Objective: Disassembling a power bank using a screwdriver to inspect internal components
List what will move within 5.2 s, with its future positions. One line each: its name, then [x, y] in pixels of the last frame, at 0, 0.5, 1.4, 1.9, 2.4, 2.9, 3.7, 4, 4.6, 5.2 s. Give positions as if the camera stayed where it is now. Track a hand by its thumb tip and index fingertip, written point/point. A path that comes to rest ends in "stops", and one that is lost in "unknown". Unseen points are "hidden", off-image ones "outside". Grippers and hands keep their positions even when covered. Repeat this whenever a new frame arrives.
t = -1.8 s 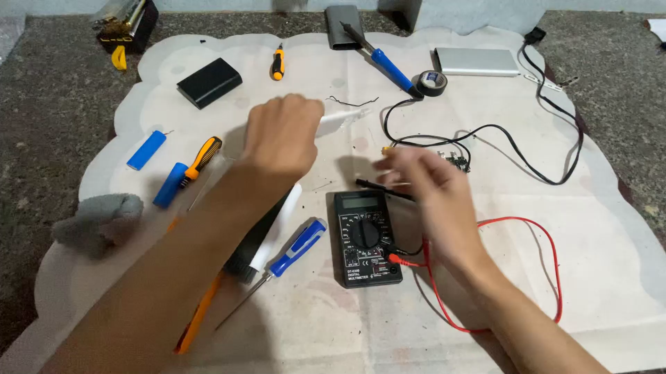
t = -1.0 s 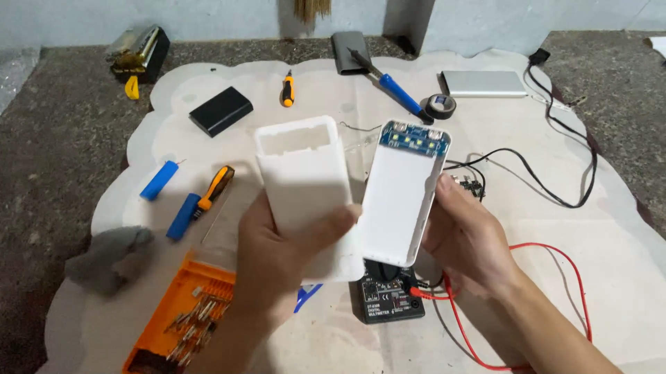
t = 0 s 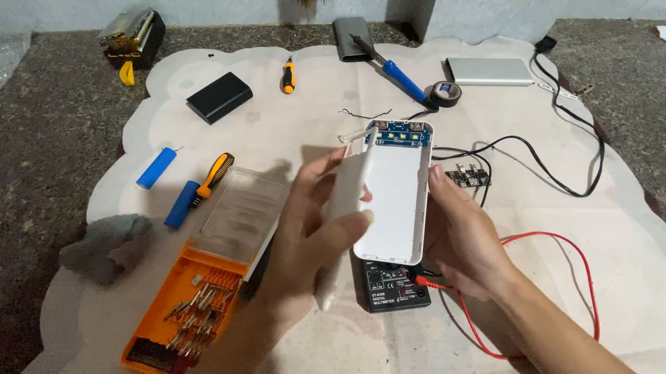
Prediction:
white power bank shell with blue circuit board: [395, 192] [406, 197] [417, 215] [409, 216] [389, 222] [391, 219] [389, 221] [389, 221] [388, 221] [395, 214]
white power bank cover: [346, 216] [332, 197] [351, 201] [336, 201] [367, 212] [377, 211] [376, 213] [378, 214] [376, 216] [386, 211]
left hand: [362, 218]/[347, 158] [320, 180]/[354, 154] [316, 179]/[363, 143] [324, 178]/[357, 153] [380, 207]/[371, 171] [397, 215]/[376, 166] [397, 214]/[373, 167] [397, 216]/[377, 169] [400, 209]/[379, 174] [364, 205]/[359, 165]
right hand: [429, 167]/[388, 160] [435, 183]/[405, 177] [417, 193]/[403, 179] [419, 189]/[397, 178] [397, 203]/[388, 178] [395, 204]/[382, 166] [395, 206]/[377, 172] [394, 205]/[376, 171] [395, 199]/[373, 183] [417, 189]/[381, 172]

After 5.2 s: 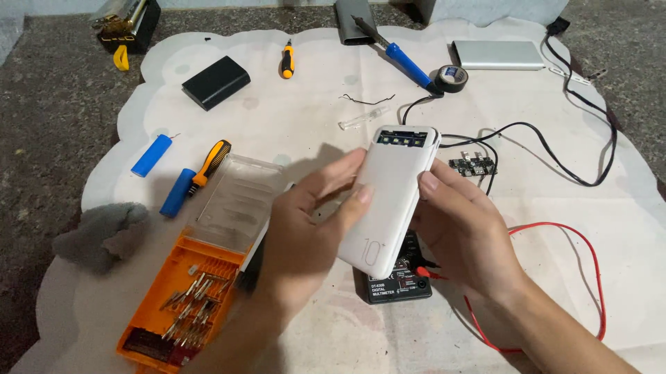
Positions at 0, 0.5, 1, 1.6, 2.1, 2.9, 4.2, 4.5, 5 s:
white power bank shell with blue circuit board: [398, 204] [384, 195] [371, 175] [348, 188] [361, 198] [378, 207] [338, 203] [342, 196] [368, 195]
white power bank cover: [387, 201] [383, 195] [362, 175] [353, 182] [364, 194] [379, 202] [339, 195] [344, 188] [362, 197]
left hand: [364, 194]/[359, 152] [370, 203]/[366, 175] [346, 180]/[354, 160] [352, 172]/[365, 170] [367, 185]/[368, 161] [373, 204]/[379, 186] [343, 215]/[337, 158] [360, 212]/[363, 159] [386, 216]/[375, 192]
right hand: [421, 177]/[383, 160] [421, 172]/[393, 157] [372, 221]/[371, 165] [347, 253]/[365, 174] [379, 232]/[369, 180] [384, 233]/[378, 187] [387, 233]/[389, 191] [391, 216]/[384, 182] [402, 203]/[389, 191]

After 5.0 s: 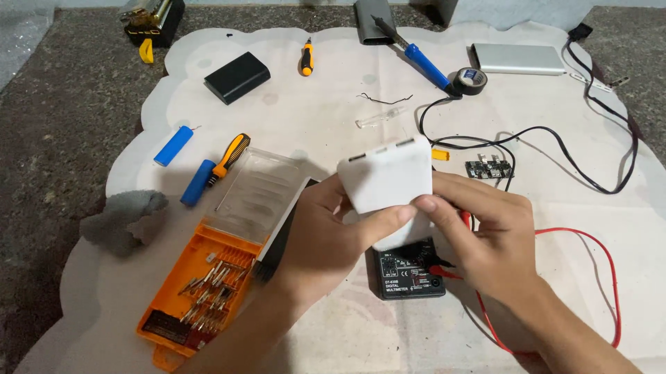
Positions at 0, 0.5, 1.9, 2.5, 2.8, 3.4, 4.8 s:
white power bank shell with blue circuit board: [390, 190] [408, 215] [353, 171] [325, 145] [329, 164] [283, 114] [328, 93]
white power bank cover: [386, 191] [406, 201] [351, 177] [325, 149] [329, 166] [284, 118] [328, 95]
left hand: [407, 211]/[396, 188] [401, 197]/[416, 176] [331, 151]/[332, 145] [307, 131]/[308, 124] [308, 135]/[318, 126] [289, 93]/[290, 95] [589, 222]/[581, 155]
right hand: [424, 199]/[411, 187] [432, 202]/[405, 158] [418, 199]/[397, 175] [455, 158]/[437, 145] [467, 150]/[449, 144] [469, 155]/[449, 146] [448, 149]/[397, 142]

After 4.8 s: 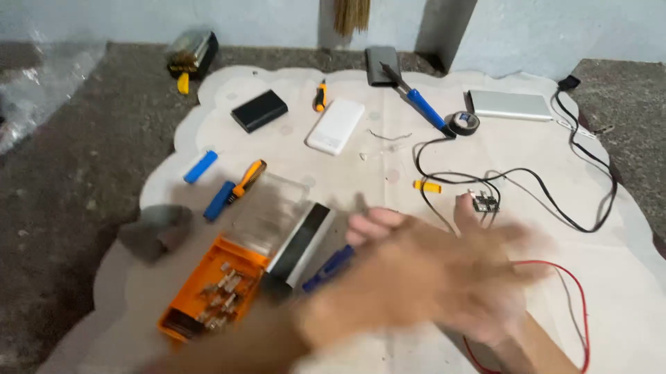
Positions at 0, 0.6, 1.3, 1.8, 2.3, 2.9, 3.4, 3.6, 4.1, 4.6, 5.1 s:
black power bank: [259, 110] [268, 99] [399, 207] [394, 215] [388, 217] [386, 215] [410, 210] [414, 216] [403, 231] [406, 209] [417, 204]
blue-handled screwdriver: [321, 276] [321, 276] [321, 276] [321, 276] [321, 276] [321, 276] [321, 276] [321, 276] [321, 276] [321, 276] [319, 235]
left hand: [540, 248]/[529, 193] [275, 116]/[247, 79] [406, 235]/[393, 187] [396, 250]/[388, 206] [393, 251]/[391, 186] [373, 235]/[382, 196] [394, 260]/[396, 205] [405, 269]/[396, 189] [403, 278]/[409, 203] [348, 271]/[342, 242] [338, 222]/[345, 204]
right hand: [429, 180]/[389, 170] [486, 175]/[432, 165] [413, 221]/[406, 179] [401, 239]/[402, 186] [390, 262]/[397, 176] [393, 235]/[392, 183] [441, 208]/[412, 174] [440, 204]/[409, 204] [446, 216]/[399, 220] [441, 218]/[403, 189] [453, 203]/[408, 189]

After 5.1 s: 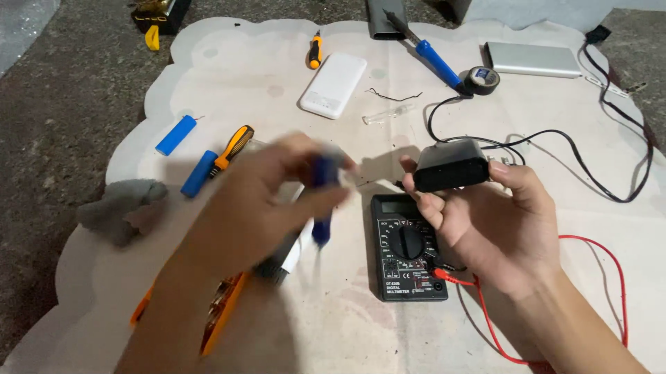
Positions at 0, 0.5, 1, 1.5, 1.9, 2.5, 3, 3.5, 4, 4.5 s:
black power bank: [451, 166] [470, 159] [478, 154] [473, 157] [470, 155] [480, 149] [451, 162] [451, 160] [476, 142] [453, 151]
blue-handled screwdriver: [323, 210] [331, 158] [342, 168] [336, 171] [346, 187] [386, 218] [394, 228] [348, 197] [368, 220] [372, 216]
left hand: [345, 195]/[353, 173] [322, 164]/[288, 145] [342, 181]/[303, 161] [327, 180]/[287, 163] [362, 196]/[312, 181] [425, 239]/[377, 226] [420, 240]/[386, 238] [368, 193]/[339, 194] [395, 231]/[370, 227] [396, 218]/[366, 222]
right hand: [488, 167]/[427, 154] [515, 165]/[445, 146] [525, 161]/[438, 141] [517, 161]/[433, 144] [511, 164]/[451, 142] [521, 153]/[487, 145] [487, 157]/[447, 152] [468, 163]/[440, 155] [460, 155]/[485, 146] [414, 188]/[483, 122]

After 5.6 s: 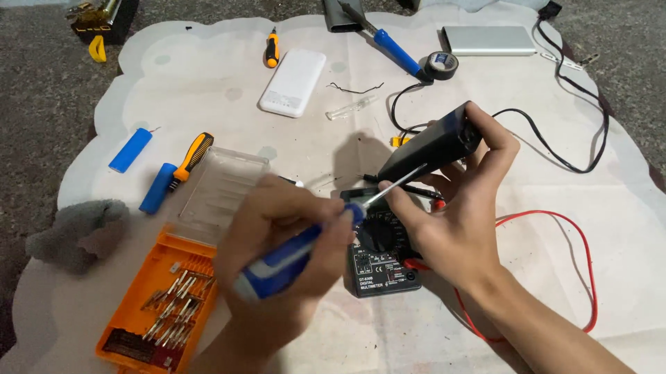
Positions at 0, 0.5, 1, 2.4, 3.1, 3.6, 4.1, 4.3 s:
black power bank: [429, 146] [424, 152] [426, 152] [373, 189] [392, 163] [365, 196] [359, 200] [359, 202]
blue-handled screwdriver: [317, 238] [375, 269] [407, 293] [314, 316] [245, 239] [318, 232] [319, 226] [318, 224]
left hand: [346, 219]/[327, 215] [397, 265]/[423, 254] [435, 274]/[450, 259] [364, 254]/[352, 262] [237, 168]/[264, 167] [391, 297]/[350, 121] [373, 263]/[354, 135] [374, 264]/[359, 136]
right hand: [387, 187]/[463, 115] [385, 188]/[459, 119] [387, 182]/[459, 123] [409, 200]/[379, 153] [383, 214]/[379, 139] [380, 245]/[342, 172] [387, 251]/[338, 167] [382, 254]/[335, 169]

